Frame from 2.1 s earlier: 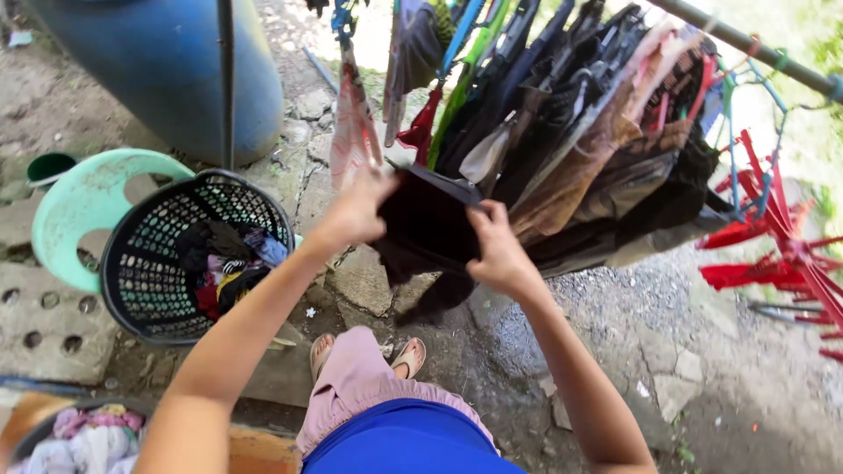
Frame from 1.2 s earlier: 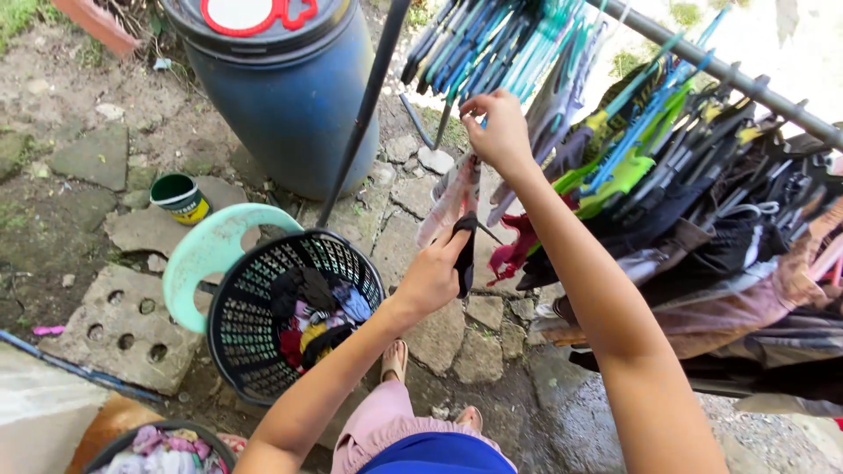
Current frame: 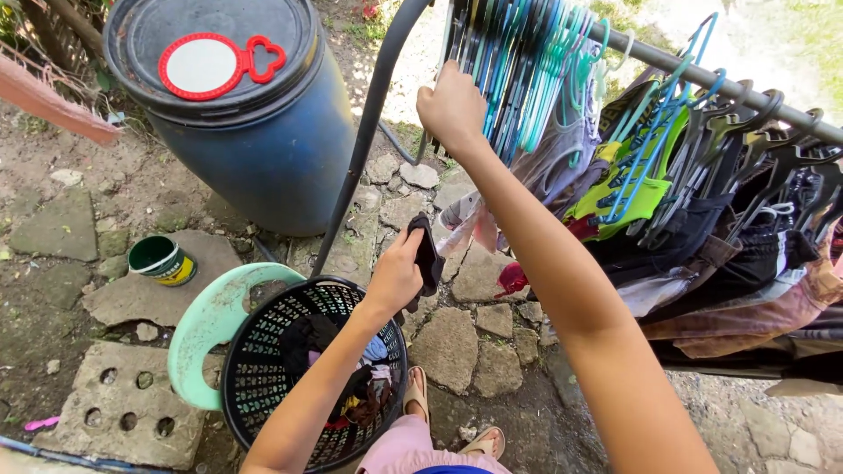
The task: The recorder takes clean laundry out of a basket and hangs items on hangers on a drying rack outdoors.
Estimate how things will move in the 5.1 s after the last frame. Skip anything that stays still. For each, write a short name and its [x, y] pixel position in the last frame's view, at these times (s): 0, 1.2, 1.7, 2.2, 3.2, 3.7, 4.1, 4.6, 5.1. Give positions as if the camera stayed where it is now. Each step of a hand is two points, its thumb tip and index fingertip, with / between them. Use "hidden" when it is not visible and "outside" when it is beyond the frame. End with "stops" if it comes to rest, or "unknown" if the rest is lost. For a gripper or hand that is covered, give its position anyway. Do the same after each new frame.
black short-sleeved top: [424, 259] [414, 268] [412, 253] [516, 329] [590, 400] [669, 437] [711, 472] outside outside
beige plastic hanger: hidden [441, 141] [545, 282] [566, 295] [600, 354] [660, 401] [749, 421] outside outside
left hand: [411, 263]/[421, 227] [391, 267]/[405, 235] [392, 258]/[422, 224] [519, 297]/[530, 278] [592, 388]/[582, 377] [637, 413]/[619, 401] [719, 423]/[708, 422] [708, 390]/[743, 368] [702, 358]/[723, 342]
right hand: [433, 90]/[447, 85] [464, 214]/[464, 176] [642, 356]/[634, 329] [653, 322]/[650, 313] [723, 395]/[725, 379] [803, 454]/[804, 435] outside outside outside

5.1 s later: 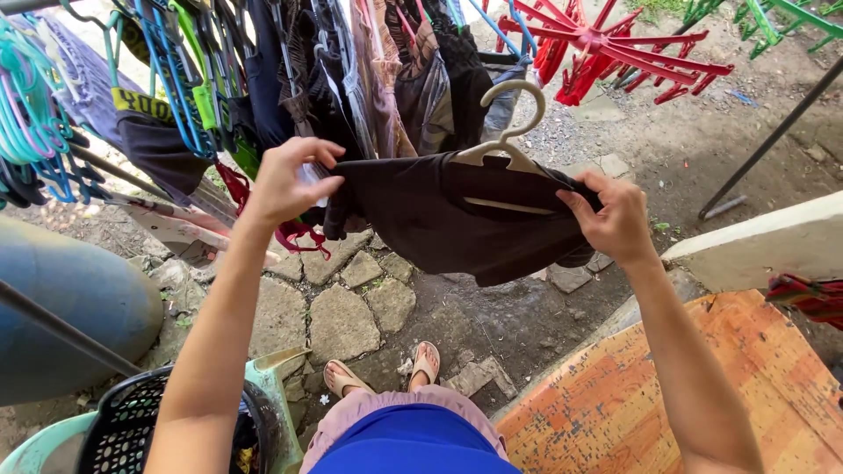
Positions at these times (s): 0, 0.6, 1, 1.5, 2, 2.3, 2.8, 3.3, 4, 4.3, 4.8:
black short-sleeved top: [454, 221] [469, 227] [474, 259] [495, 256] [580, 275] [623, 329] [648, 369] [652, 341] [607, 305] [548, 286] [520, 262]
beige plastic hanger: [501, 151] [490, 176] [489, 196] [553, 225] [655, 245] [721, 291] [772, 335] [752, 326] [658, 226] [599, 223] [531, 173]
bunch of dark clothes and shorts on hangers: [369, 79] [369, 79] [369, 79] [369, 79] [369, 79] [369, 79] [369, 79] [369, 79] [369, 79] [369, 79] [359, 118]
left hand: [345, 177]/[341, 155] [416, 165]/[418, 157] [422, 216]/[430, 200] [482, 232]/[493, 218] [589, 196]/[602, 189] [588, 187]/[599, 176] [691, 263]/[714, 234] [719, 278]/[740, 260] [601, 209]/[607, 198] [546, 207]/[554, 193] [313, 73]/[296, 48]
right hand: [560, 190]/[564, 187] [552, 211]/[553, 202] [555, 216]/[566, 209] [587, 228]/[590, 217] [672, 311]/[675, 303] [732, 377]/[730, 381] [763, 428]/[759, 440] [743, 395]/[756, 392] [742, 338]/[797, 315] [652, 322]/[652, 314] [605, 263]/[612, 267]

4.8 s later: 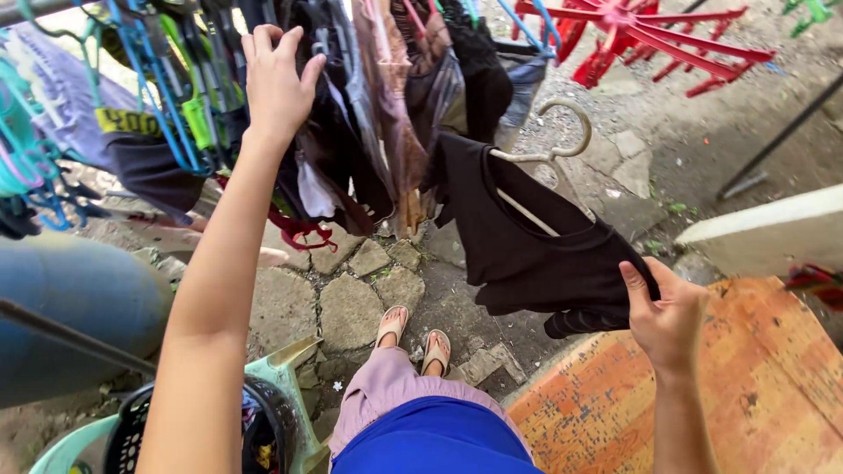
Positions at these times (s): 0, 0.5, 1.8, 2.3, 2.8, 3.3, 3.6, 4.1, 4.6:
black short-sleeved top: [533, 257] [508, 260] [535, 266] [499, 260] [479, 277] [428, 249] [431, 242] [438, 249] [344, 155]
beige plastic hanger: [547, 165] [498, 178] [551, 180] [500, 183] [450, 199] [377, 166] [402, 160] [390, 166] [273, 20]
bunch of dark clothes and shorts on hangers: [369, 105] [387, 102] [444, 81] [404, 85] [420, 85] [414, 76] [423, 75] [409, 82] [409, 82]
left hand: [321, 60]/[303, 33] [369, 49]/[333, 6] [413, 11]/outside [312, 85]/[273, 47] [391, 62]/[365, 24] [339, 75]/[332, 65] [412, 28]/[400, 37] [272, 60]/[272, 51] [269, 87]/[250, 59]
right hand: [623, 261]/[631, 264] [589, 273]/[592, 276] [608, 287]/[608, 290] [579, 281]/[581, 286] [555, 285]/[557, 283] [478, 239]/[488, 251] [494, 249]/[503, 258] [492, 241]/[496, 245] [375, 102]/[392, 120]

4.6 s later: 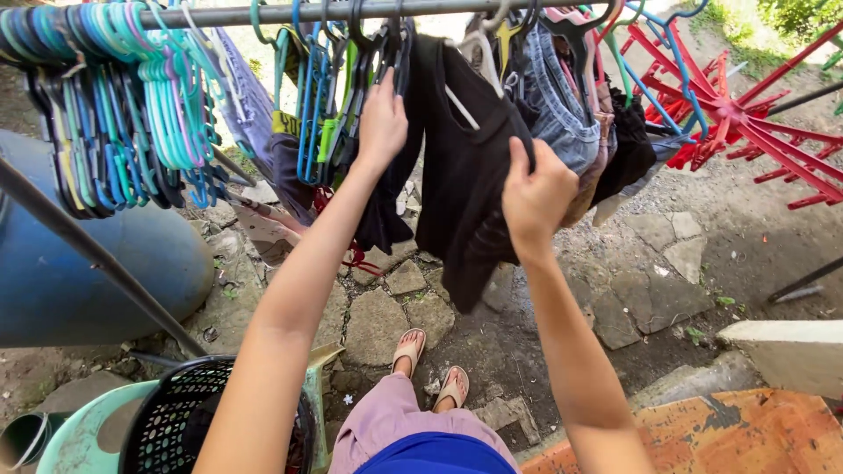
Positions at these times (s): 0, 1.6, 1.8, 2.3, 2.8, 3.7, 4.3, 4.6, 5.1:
black short-sleeved top: [468, 178] [394, 154] [436, 179] stops
beige plastic hanger: [477, 53] [388, 47] stops
dark brown underwear with striped waistband: hidden hidden hidden hidden hidden [252, 432] [205, 428] [168, 432] [289, 355]
left hand: [398, 97]/[388, 68] [157, 75]/[118, 47] [178, 91]/[131, 46] [295, 256]/[251, 229] [277, 445]/[224, 462] [279, 429]/[276, 424] [202, 419]/[199, 419] [129, 433]/[133, 422] [245, 367]/[257, 349]
right hand: [517, 138]/[525, 158] [415, 149]/[430, 107] [412, 150]/[431, 110] [374, 244]/[369, 223] [304, 328]/[285, 308] [195, 420]/[178, 403] [205, 393]/[191, 375] [213, 423]/[175, 389] [288, 381]/[285, 332]

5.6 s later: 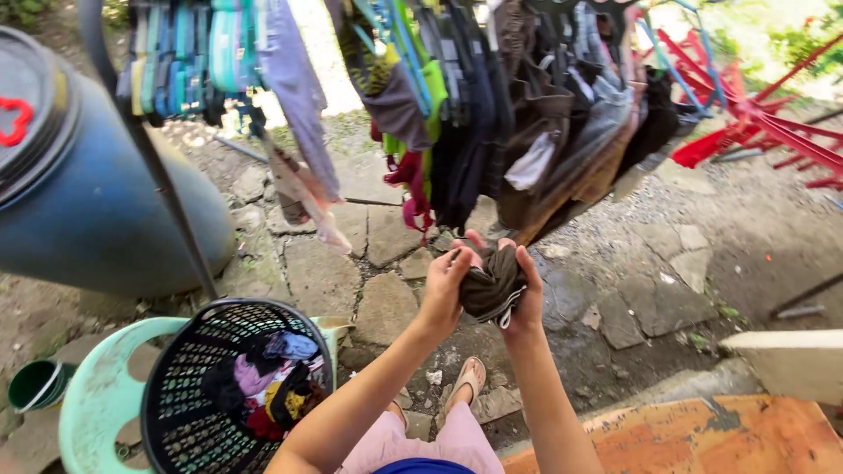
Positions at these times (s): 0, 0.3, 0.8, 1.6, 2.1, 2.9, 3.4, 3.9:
dark brown underwear with striped waistband: [491, 286] [583, 272] [662, 271] [584, 225] [486, 217] [360, 228] [332, 234] [327, 245]
left hand: [468, 260]/[472, 271] [595, 292]/[596, 234] [648, 298]/[634, 291] [579, 192]/[575, 202] [406, 213]/[395, 210] [305, 244]/[317, 231] [258, 250]/[275, 246] [330, 237]/[310, 202]
right hand: [517, 250]/[504, 249] [592, 245]/[602, 236] [677, 226]/[656, 258] [613, 239]/[617, 230] [562, 172]/[554, 187] [410, 219]/[393, 200] [374, 165]/[347, 156] [313, 202]/[299, 200]

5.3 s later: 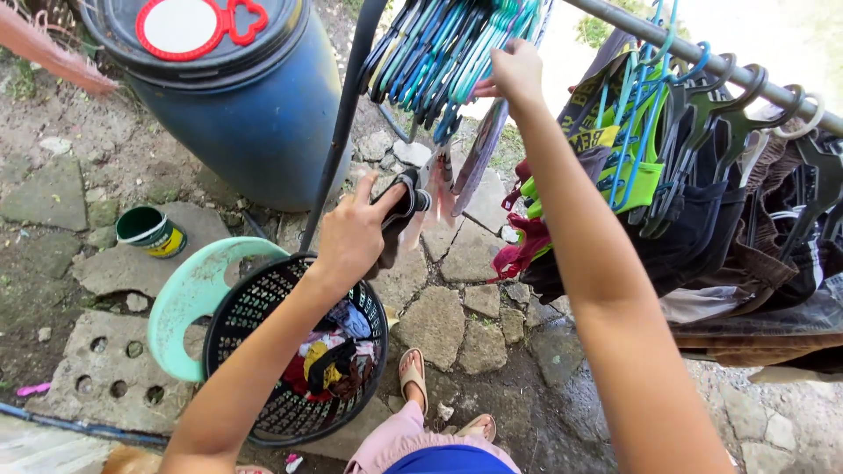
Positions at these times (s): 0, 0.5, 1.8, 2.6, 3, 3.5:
dark brown underwear with striped waistband: [399, 211] [387, 226] [408, 228] [395, 235] [466, 280] [489, 345]
teal plastic hanger: hidden hidden [512, 45] [485, 258] [494, 266] [548, 257]
left hand: [371, 216]/[401, 185] [364, 215]/[389, 185] [385, 223]/[411, 194] [379, 220]/[419, 189] [448, 269]/[485, 237] [509, 303]/[507, 279]
right hand: [489, 48]/[495, 44] [502, 60]/[508, 69] [484, 65]/[489, 91] [559, 287]/[564, 293] [545, 277]/[557, 282] [486, 307]/[499, 306]

